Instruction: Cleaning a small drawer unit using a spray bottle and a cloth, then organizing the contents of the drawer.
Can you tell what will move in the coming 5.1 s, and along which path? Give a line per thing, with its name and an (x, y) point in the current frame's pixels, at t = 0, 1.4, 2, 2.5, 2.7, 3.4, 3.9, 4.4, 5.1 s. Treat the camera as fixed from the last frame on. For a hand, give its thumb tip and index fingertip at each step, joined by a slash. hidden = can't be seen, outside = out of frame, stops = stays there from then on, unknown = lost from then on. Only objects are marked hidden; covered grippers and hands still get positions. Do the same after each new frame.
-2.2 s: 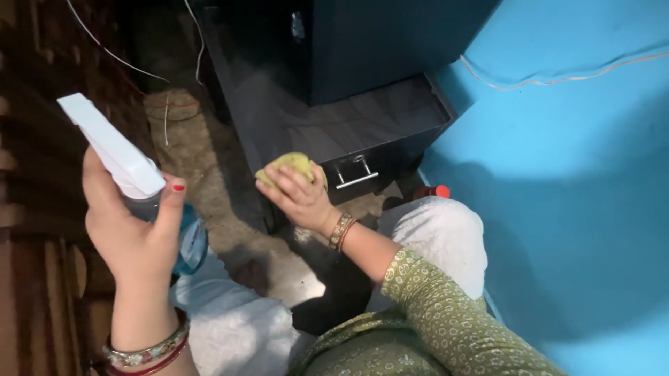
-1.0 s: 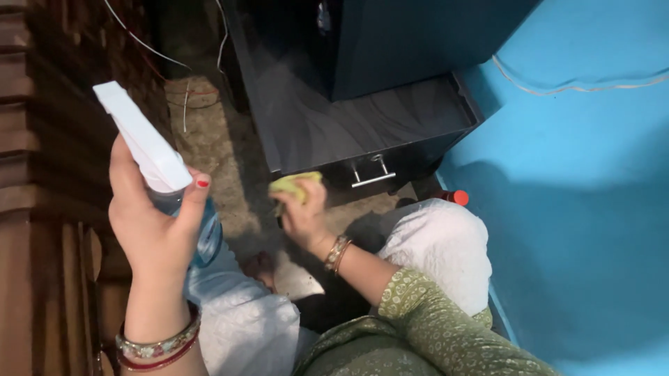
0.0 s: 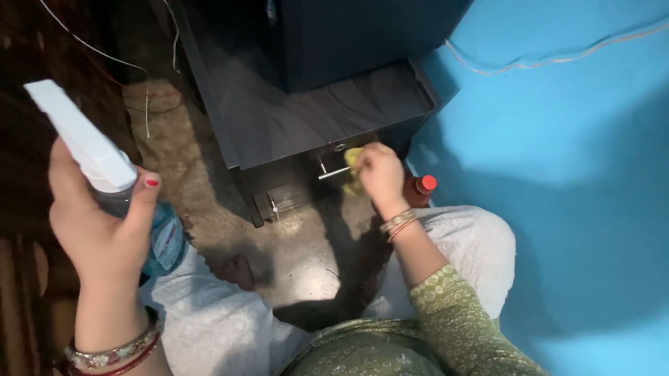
blue spray bottle with white trigger: (121, 190) (303, 205) (204, 193) (203, 197) (206, 199) (196, 196) (216, 202) (222, 203) (215, 204)
yellow-green cloth: (354, 167) (407, 137) (282, 98) (395, 98) (348, 127) (356, 141) (354, 150) (301, 168) (302, 163)
left hand: (148, 174)/(75, 136) (298, 241)/(296, 164) (223, 218)/(187, 140) (218, 222)/(182, 139) (220, 226)/(186, 141) (211, 222)/(176, 141) (231, 231)/(204, 147) (237, 231)/(212, 146) (230, 232)/(203, 148)
right hand: (366, 164)/(361, 164) (417, 133)/(433, 126) (290, 124)/(265, 109) (384, 115)/(381, 93) (342, 144)/(342, 123) (354, 156)/(351, 152) (358, 142)/(377, 139) (293, 169)/(322, 156) (301, 182)/(292, 175)

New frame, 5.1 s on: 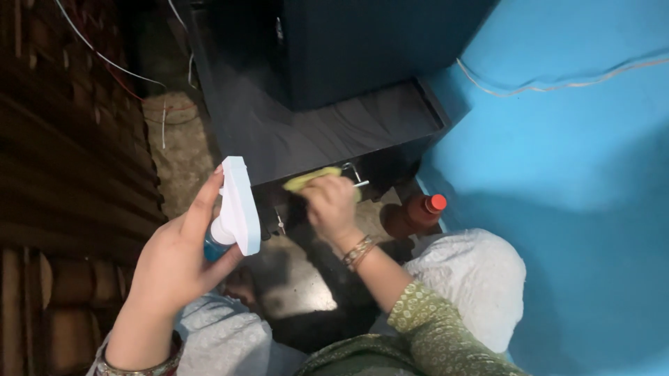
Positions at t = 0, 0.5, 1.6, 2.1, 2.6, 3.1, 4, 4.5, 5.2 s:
blue spray bottle with white trigger: (228, 221) (234, 224) (239, 227) (232, 222) (237, 220) (238, 222) (241, 223) (242, 223) (241, 229)
yellow-green cloth: (314, 179) (283, 188) (291, 200) (350, 187) (366, 166) (333, 180) (353, 182) (365, 179) (319, 200)
left hand: (241, 249)/(219, 166) (249, 251)/(229, 170) (253, 253)/(234, 172) (245, 251)/(227, 170) (247, 248)/(232, 166) (247, 249)/(233, 167) (248, 251)/(234, 169) (251, 252)/(238, 171) (256, 256)/(240, 171)
right hand: (311, 197)/(303, 190) (270, 216)/(261, 203) (273, 226)/(269, 214) (348, 200)/(350, 183) (383, 165)/(389, 162) (332, 181)/(357, 170) (352, 184)/(370, 168) (363, 180)/(381, 165) (327, 220)/(340, 183)

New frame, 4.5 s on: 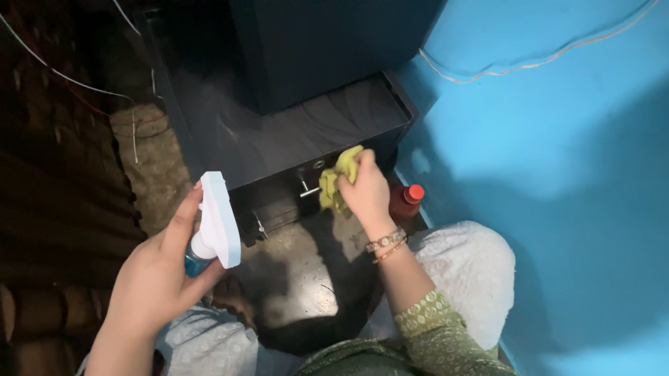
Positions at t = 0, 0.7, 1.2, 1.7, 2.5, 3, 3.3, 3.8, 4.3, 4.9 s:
blue spray bottle with white trigger: (208, 236) (208, 242) (214, 248) (210, 251) (224, 261) (226, 266) (218, 258) (218, 254) stops
yellow-green cloth: (340, 175) (294, 202) (296, 211) (296, 213) (297, 225) (303, 227) (302, 223) (312, 227) (306, 217) (313, 213)
left hand: (223, 264)/(197, 184) (227, 267)/(200, 184) (225, 276)/(204, 195) (221, 278)/(195, 196) (235, 287)/(212, 208) (238, 291)/(213, 213) (230, 283)/(205, 205) (228, 281)/(204, 204) stops
right hand: (338, 177)/(354, 160) (305, 221)/(314, 183) (318, 203)/(314, 194) (326, 216)/(314, 185) (322, 216)/(315, 205) (315, 212)/(317, 203) (318, 213)/(316, 199) (325, 214)/(319, 201) (322, 206)/(312, 198) (324, 199)/(316, 194)

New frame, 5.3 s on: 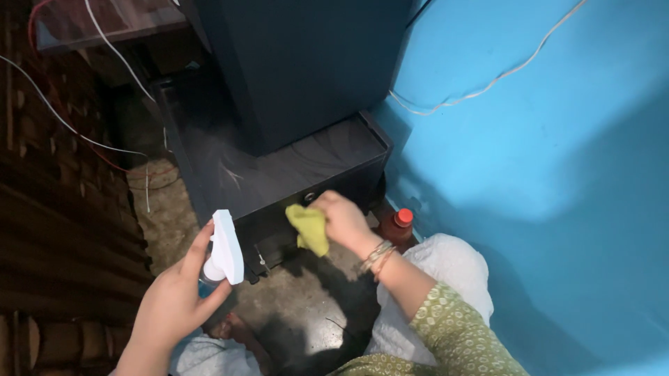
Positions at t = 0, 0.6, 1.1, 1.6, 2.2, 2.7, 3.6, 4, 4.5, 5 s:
blue spray bottle with white trigger: (219, 261) (219, 259) (223, 261) (221, 260) (199, 253) (203, 258) stops
yellow-green cloth: (308, 227) (351, 179) (368, 179) (365, 180) (315, 221) (302, 249) (336, 334) (334, 330) (328, 316) (323, 299)
black drawer with metal handle: (309, 204) (309, 204) (309, 204) (309, 204) (309, 204) (312, 205) (329, 244) (329, 242) (322, 237) (314, 232)
left hand: (230, 283)/(212, 216) (234, 278)/(210, 214) (234, 279)/(210, 219) (234, 279)/(210, 217) (215, 268)/(179, 213) (217, 276)/(184, 220) (220, 279)/(187, 218) stops
right hand: (317, 219)/(308, 210) (351, 179)/(364, 171) (367, 178)/(380, 174) (368, 172)/(368, 168) (311, 219)/(302, 216) (306, 242)/(306, 226) (353, 319)/(351, 311) (347, 312)/(343, 307) (347, 299)/(331, 293) (329, 289)/(326, 278)

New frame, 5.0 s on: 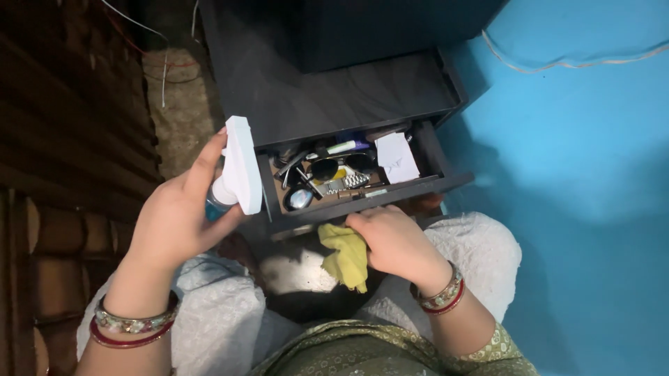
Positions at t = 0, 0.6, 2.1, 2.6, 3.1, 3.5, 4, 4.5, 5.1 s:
blue spray bottle with white trigger: (231, 183) (235, 185) hidden (196, 149) (193, 186) (189, 191) (182, 185) stops
yellow-green cloth: (345, 255) (343, 254) (329, 220) (331, 228) (333, 232) (334, 231) (341, 235) (406, 190) (393, 201)
black drawer with metal handle: (353, 182) (354, 172) (361, 153) (363, 158) (361, 157) (362, 157) (354, 154) (363, 164) (339, 172)
right hand: (354, 247)/(352, 234) (350, 242)/(347, 224) (351, 208)/(346, 194) (350, 214)/(348, 196) (356, 218)/(352, 201) (356, 218)/(350, 200) (358, 218)/(352, 204) (405, 184)/(403, 172) (390, 192)/(391, 189)

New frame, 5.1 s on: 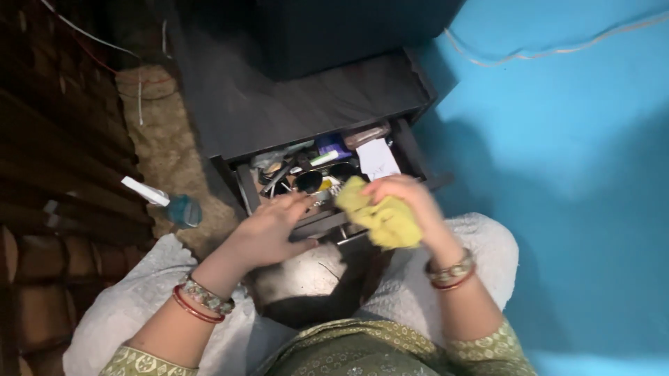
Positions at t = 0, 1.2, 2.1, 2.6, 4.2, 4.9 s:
yellow-green cloth: (380, 215) (356, 266) (104, 156) (100, 157) (101, 156) (111, 159)
black drawer with metal handle: (326, 190) (321, 235) stops
white gauze bandage: (268, 160) (268, 160) (299, 201) (375, 150) (469, 134) (388, 171)
small maroon and red box: hidden hidden (273, 188) (314, 193) (322, 197) (303, 189)
left hand: (314, 246)/(313, 198) (351, 315)/(330, 205) (105, 174)/(60, 136) (106, 177)/(56, 133) (109, 176)/(55, 138) (114, 174)/(70, 142)
right hand: (377, 206)/(378, 203) (351, 265)/(347, 233) (319, 194)/(320, 191) (433, 122)/(433, 106) (596, 127)/(589, 117) (322, 192)/(319, 177)

